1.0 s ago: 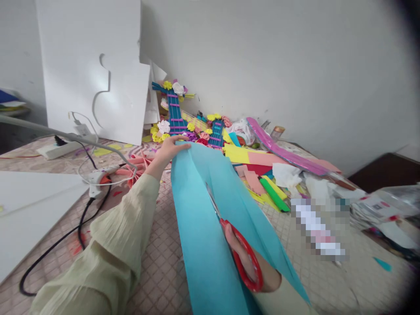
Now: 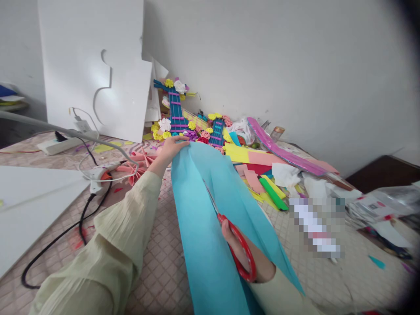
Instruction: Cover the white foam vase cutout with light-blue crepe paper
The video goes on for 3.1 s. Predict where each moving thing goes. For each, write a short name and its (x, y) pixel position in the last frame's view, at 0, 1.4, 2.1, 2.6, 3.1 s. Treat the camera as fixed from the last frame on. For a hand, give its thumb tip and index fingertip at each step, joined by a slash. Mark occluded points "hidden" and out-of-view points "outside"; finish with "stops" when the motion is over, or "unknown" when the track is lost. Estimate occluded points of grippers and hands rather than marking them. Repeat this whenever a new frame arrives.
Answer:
red and yellow handled scissors: (224, 224) (222, 214) (219, 210) hidden hidden
right hand: (220, 224)/(212, 215) (220, 212)/(211, 204) (216, 208)/(205, 212) unknown

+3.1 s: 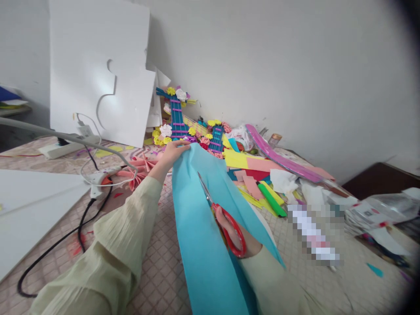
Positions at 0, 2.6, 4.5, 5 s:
light-blue crepe paper sheet: (209, 225) (205, 220) (200, 222) (200, 222)

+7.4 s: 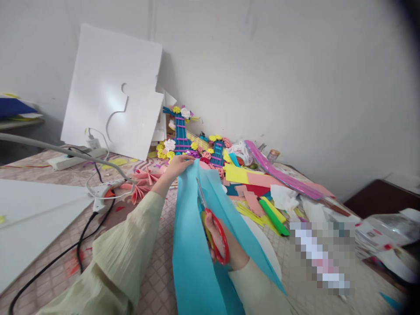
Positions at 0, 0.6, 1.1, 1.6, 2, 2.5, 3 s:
red and yellow handled scissors: (208, 217) (212, 216) (210, 213) (210, 213) (210, 212) (210, 212) (209, 207)
right hand: (206, 214)/(203, 240) (212, 211)/(211, 240) (210, 207)/(203, 227) (212, 208)/(204, 231) (212, 208)/(211, 239) (210, 209)/(203, 233) (210, 205)/(200, 222)

